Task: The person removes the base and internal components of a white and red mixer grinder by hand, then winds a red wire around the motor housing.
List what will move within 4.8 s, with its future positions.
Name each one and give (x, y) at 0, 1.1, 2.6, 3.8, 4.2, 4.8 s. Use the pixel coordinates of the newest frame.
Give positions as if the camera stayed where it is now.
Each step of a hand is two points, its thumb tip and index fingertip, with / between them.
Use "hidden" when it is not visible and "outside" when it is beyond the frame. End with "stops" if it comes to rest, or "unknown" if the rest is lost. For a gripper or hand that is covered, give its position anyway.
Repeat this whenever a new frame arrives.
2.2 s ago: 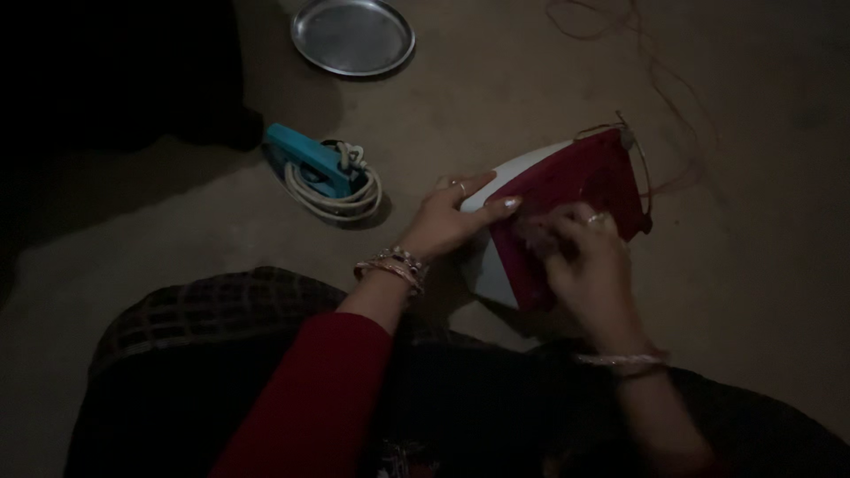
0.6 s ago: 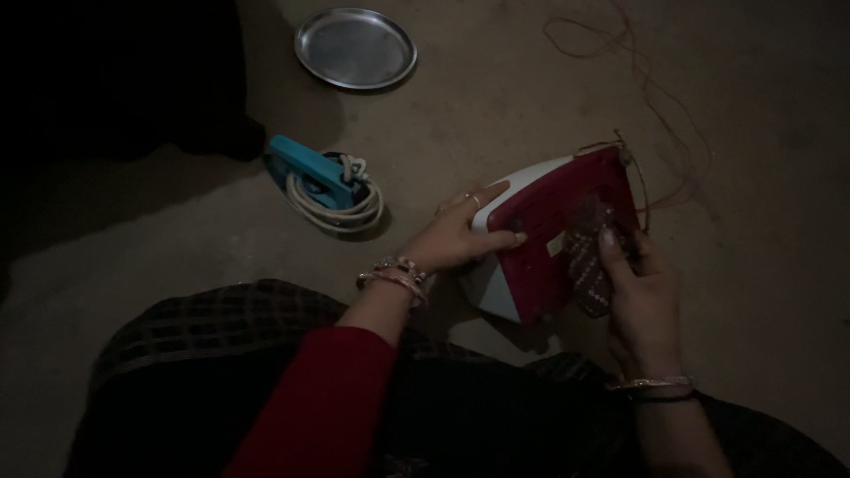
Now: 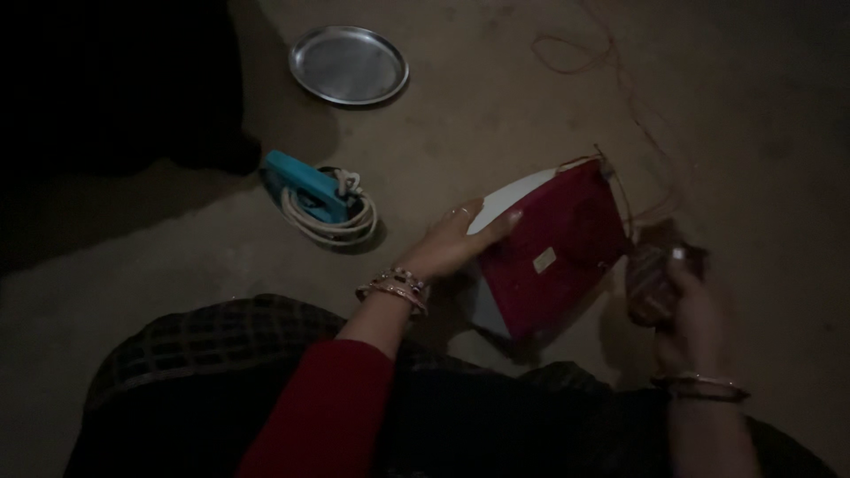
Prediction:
white and red mixer grinder: (545, 250) (578, 185) (562, 217) (538, 211) (540, 195) (538, 211)
brown patterned cloth: (657, 276) (632, 268) (766, 247) (567, 240) (558, 224) (556, 237)
left hand: (514, 219)/(480, 204) (500, 276)/(506, 148) (547, 242)/(538, 134) (547, 286)/(530, 147) (558, 279)/(508, 111) (573, 279)/(500, 107)
right hand: (664, 254)/(669, 247) (674, 240)/(630, 229) (793, 238)/(787, 230) (574, 257)/(552, 225) (567, 238)/(542, 216) (588, 201)/(570, 181)

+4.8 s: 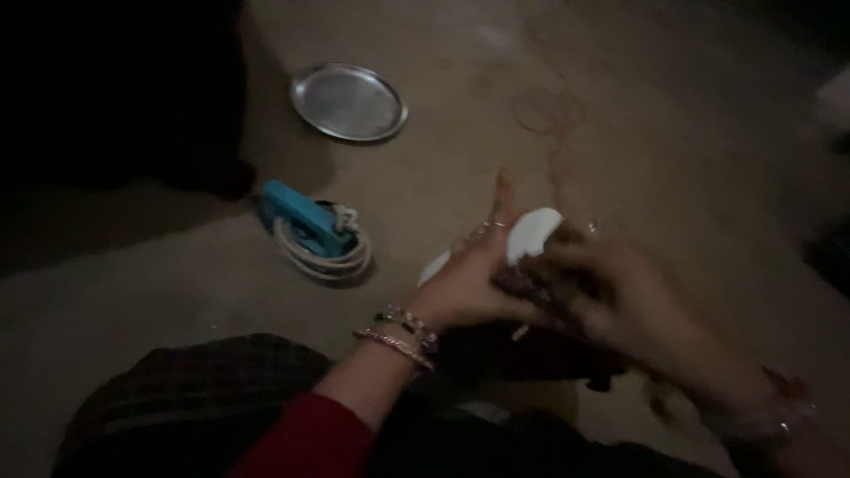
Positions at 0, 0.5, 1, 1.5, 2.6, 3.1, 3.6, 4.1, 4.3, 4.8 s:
white and red mixer grinder: (529, 259) (554, 290) (537, 277) (537, 261) (535, 264) (539, 263) (532, 267) (532, 269) (518, 277) (554, 278)
brown patterned cloth: (542, 283) (584, 201) (567, 257) (578, 267) (582, 253) (596, 310) (584, 265) (562, 195) (556, 305) (628, 346)
left hand: (559, 325)/(497, 161) (586, 332)/(529, 176) (585, 320)/(518, 166) (587, 321)/(531, 155) (559, 301)/(537, 185) (549, 298)/(525, 187) (543, 301)/(528, 188) (534, 299)/(525, 184) (543, 256)/(510, 198) (545, 252)/(576, 218)
right hand: (572, 253)/(556, 233) (581, 223)/(585, 212) (578, 262)/(577, 230) (586, 284)/(567, 261) (579, 253)/(588, 237) (602, 318)/(594, 295) (578, 268)/(586, 260) (549, 193)/(561, 191) (572, 331)/(565, 289) (646, 307)/(633, 303)

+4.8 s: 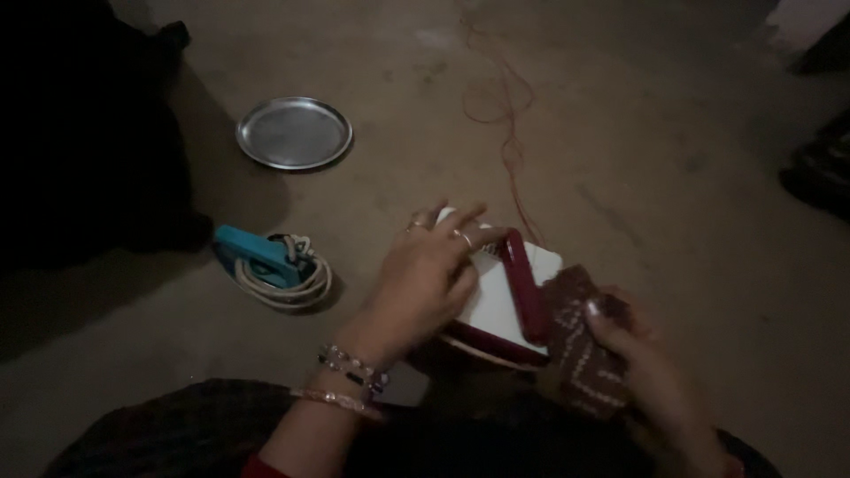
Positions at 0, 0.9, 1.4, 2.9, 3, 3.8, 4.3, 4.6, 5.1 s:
white and red mixer grinder: (489, 292) (480, 301) (483, 304) (477, 289) (485, 299) (483, 311) (476, 315) (451, 318) (473, 306)
brown patterned cloth: (584, 343) (533, 288) (530, 275) (507, 310) (538, 266) (547, 281) (498, 243) (441, 270) (484, 234)
left hand: (474, 270)/(499, 229) (493, 261)/(493, 227) (484, 264)/(489, 232) (471, 238)/(480, 222) (463, 236)/(474, 220) (493, 299)/(471, 209) (481, 300)/(482, 245) (458, 301)/(452, 197) (480, 283)/(432, 176)
right hand: (591, 301)/(584, 298) (549, 301)/(517, 263) (540, 284)/(524, 262) (510, 316)/(490, 299) (526, 275)/(528, 257) (533, 279)/(532, 246) (503, 251)/(488, 224) (469, 282)/(445, 252) (484, 244)/(475, 220)

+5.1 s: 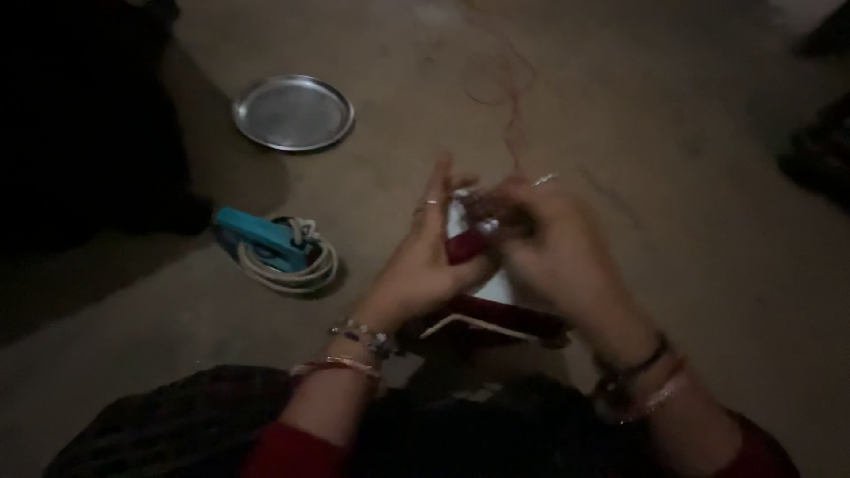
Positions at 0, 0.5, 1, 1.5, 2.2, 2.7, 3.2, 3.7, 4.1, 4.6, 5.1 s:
white and red mixer grinder: (485, 289) (494, 278) (504, 286) (498, 294) (499, 300) (465, 290) (476, 293) (502, 317) (505, 311) (491, 288) (504, 290)
brown patterned cloth: (497, 215) (521, 196) (535, 206) (518, 220) (592, 259) (557, 308) (537, 240) (577, 250) (600, 311) (588, 363) (606, 315)
left hand: (492, 266)/(441, 155) (480, 275)/(437, 165) (490, 285)/(419, 154) (482, 282)/(404, 160) (485, 291)/(464, 175) (474, 274)/(449, 199) (519, 297)/(479, 201) (554, 327)/(523, 215) (547, 321)/(519, 220) (529, 274)/(487, 197) (536, 262)/(488, 203)
right hand: (497, 226)/(488, 201) (505, 214)/(492, 188) (540, 208)/(503, 196) (518, 226)/(497, 211) (579, 270)/(553, 258) (551, 310)/(540, 283) (532, 225)/(521, 201) (553, 220)/(552, 197) (593, 294)/(599, 275) (578, 339)/(565, 308) (592, 282)/(600, 279)

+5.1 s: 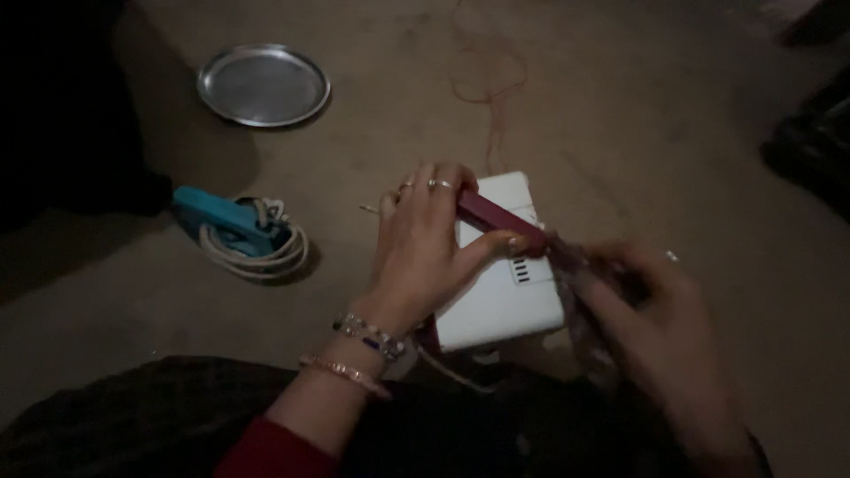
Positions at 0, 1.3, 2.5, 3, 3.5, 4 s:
white and red mixer grinder: (485, 276) (502, 262) (497, 269) (479, 278) (449, 294) (447, 296)
brown patterned cloth: (587, 303) (569, 249) (563, 292) (564, 330) (471, 281) (470, 255)
left hand: (518, 247)/(471, 184) (518, 227)/(514, 205) (507, 220)/(464, 194) (485, 183)/(471, 153) (464, 174)/(468, 217) (459, 168)/(463, 227)
right hand: (575, 269)/(582, 266) (567, 258)/(544, 232) (588, 339)/(565, 275) (585, 366)/(557, 320) (474, 310)/(456, 262) (472, 275)/(467, 237)

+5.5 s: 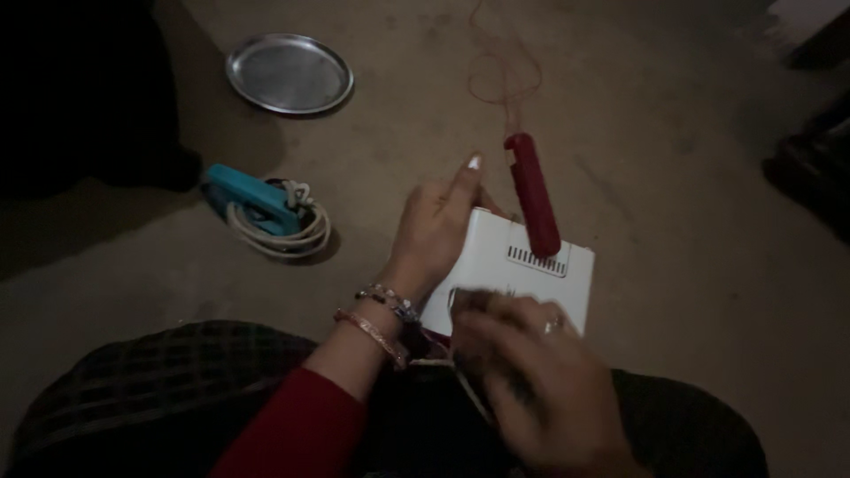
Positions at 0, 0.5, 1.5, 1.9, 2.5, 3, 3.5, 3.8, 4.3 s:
white and red mixer grinder: (505, 276) (489, 292) (484, 283) (480, 279) (488, 283) (500, 278) (492, 295) (489, 296) (487, 300)
brown patterned cloth: (481, 319) (522, 245) (500, 279) (511, 271) (519, 252) (555, 323) (529, 334) (560, 264) (550, 267)
left hand: (479, 159)/(500, 219) (503, 165)/(529, 179) (485, 184)/(491, 175) (483, 183)/(490, 167) (488, 182)/(493, 167) (518, 203)/(518, 208) (541, 222)/(496, 217) (531, 231)/(496, 221) (536, 230)/(499, 219)
right hand: (485, 365)/(466, 313) (522, 274)/(531, 232) (504, 309)/(493, 249) (503, 302)/(513, 245) (514, 246)/(516, 209) (559, 346)/(549, 290) (539, 369)/(514, 307) (576, 289)/(552, 233) (549, 285)/(539, 235)

